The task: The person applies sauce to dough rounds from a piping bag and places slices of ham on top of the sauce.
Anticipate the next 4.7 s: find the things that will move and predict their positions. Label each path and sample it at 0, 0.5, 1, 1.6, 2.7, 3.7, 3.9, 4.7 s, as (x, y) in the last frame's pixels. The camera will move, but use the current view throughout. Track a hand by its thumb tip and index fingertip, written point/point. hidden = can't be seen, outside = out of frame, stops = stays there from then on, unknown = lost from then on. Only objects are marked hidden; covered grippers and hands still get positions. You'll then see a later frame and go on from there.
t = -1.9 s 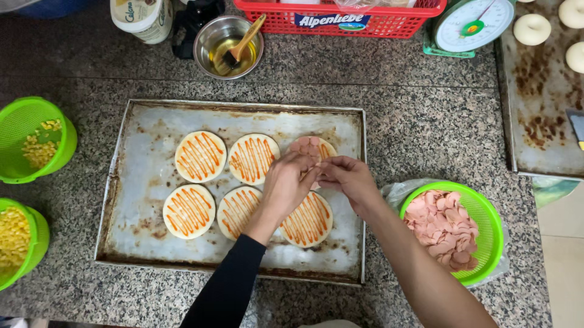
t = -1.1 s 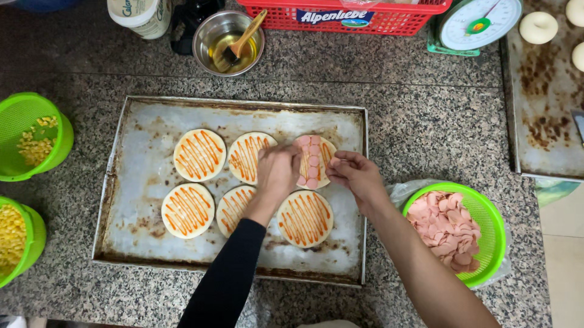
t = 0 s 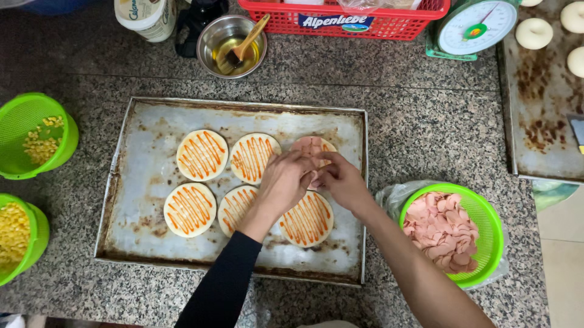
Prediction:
small bunch of pink ham slices: (317, 171) (328, 169) (327, 170) (301, 176) stops
left hand: (312, 176)/(312, 170) (303, 165)/(303, 165) (303, 161)/(298, 161) (295, 164)/(292, 164) (298, 168)/(295, 168) (419, 266)/(416, 233) (425, 266)/(419, 235) (433, 215)/(428, 210)
right hand: (324, 173)/(318, 157) (334, 165)/(333, 160) (330, 168)/(326, 165) (329, 168)/(324, 164) (353, 168)/(346, 163) (451, 230)/(452, 215) (453, 228)/(450, 217) (473, 224)/(460, 220)

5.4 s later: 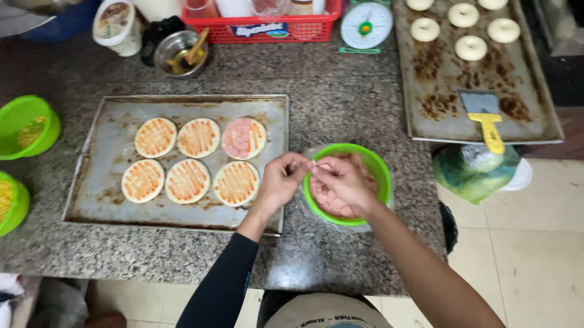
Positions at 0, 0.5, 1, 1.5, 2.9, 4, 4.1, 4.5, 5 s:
small bunch of pink ham slices: (313, 166) (266, 170) (270, 155) (263, 148) (236, 138) (250, 144) (249, 142) (236, 132) (243, 141)
left hand: (309, 165)/(308, 166) (227, 162)/(224, 163) (216, 139)/(221, 132) (221, 116)/(223, 115) (211, 128)/(210, 127) (219, 124)/(214, 125) (214, 117)/(211, 121) (221, 127)/(220, 122) (201, 123)/(201, 126)
right hand: (316, 172)/(312, 171) (258, 166)/(260, 173) (263, 150)/(264, 154) (258, 143)/(256, 145) (242, 132)/(238, 137) (249, 136)/(246, 135) (245, 134)/(243, 133) (239, 128)/(236, 127) (243, 137)/(243, 131)

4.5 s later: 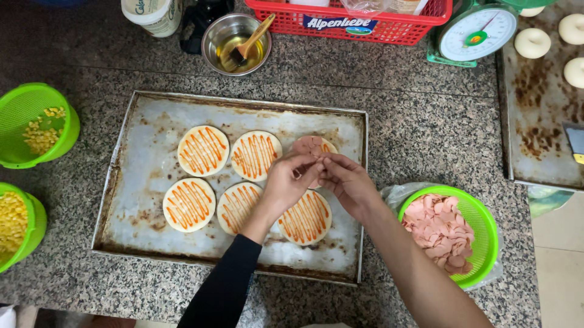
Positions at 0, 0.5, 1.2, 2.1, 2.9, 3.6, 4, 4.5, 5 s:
small bunch of pink ham slices: (322, 163) (322, 169) (330, 173) (292, 167) (294, 156) stops
left hand: (320, 167)/(317, 159) (281, 149)/(279, 151) (298, 155)/(294, 151) (287, 161)/(288, 161) (296, 165)/(288, 170) (384, 225)/(376, 201) (412, 242)/(394, 205) (410, 250)/(398, 214) (417, 250)/(417, 232)
right hand: (328, 161)/(322, 157) (330, 170)/(326, 160) (342, 160)/(328, 165) (342, 154)/(322, 163) (349, 160)/(331, 163) (480, 217)/(475, 208) (441, 259)/(441, 227) (426, 265)/(421, 252) (444, 229)/(433, 220)

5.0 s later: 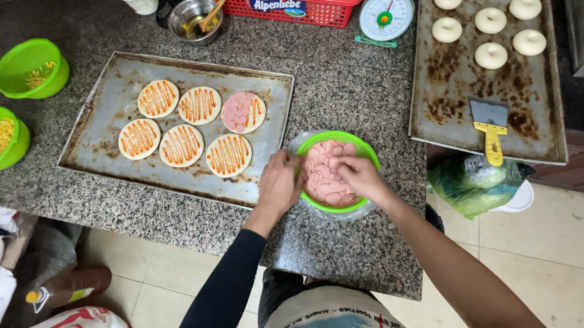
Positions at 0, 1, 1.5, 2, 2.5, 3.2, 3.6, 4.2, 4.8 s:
small bunch of pink ham slices: (335, 165) (309, 148) (262, 133) (244, 129) (271, 114) (271, 108) (269, 104) (264, 104) (247, 103)
left hand: (300, 174)/(302, 160) (301, 152)/(300, 148) (241, 126)/(248, 116) (232, 118)/(234, 117) (229, 82)/(235, 81) (244, 84)/(240, 83) (230, 80)/(233, 81) (232, 88)/(239, 84) (233, 89)/(230, 91)
right hand: (337, 169)/(332, 163) (312, 154)/(304, 146) (261, 131)/(258, 133) (251, 128)/(248, 132) (269, 109)/(269, 108) (269, 102)/(270, 104) (267, 99)/(268, 102) (266, 100)/(264, 104) (256, 109)/(255, 107)

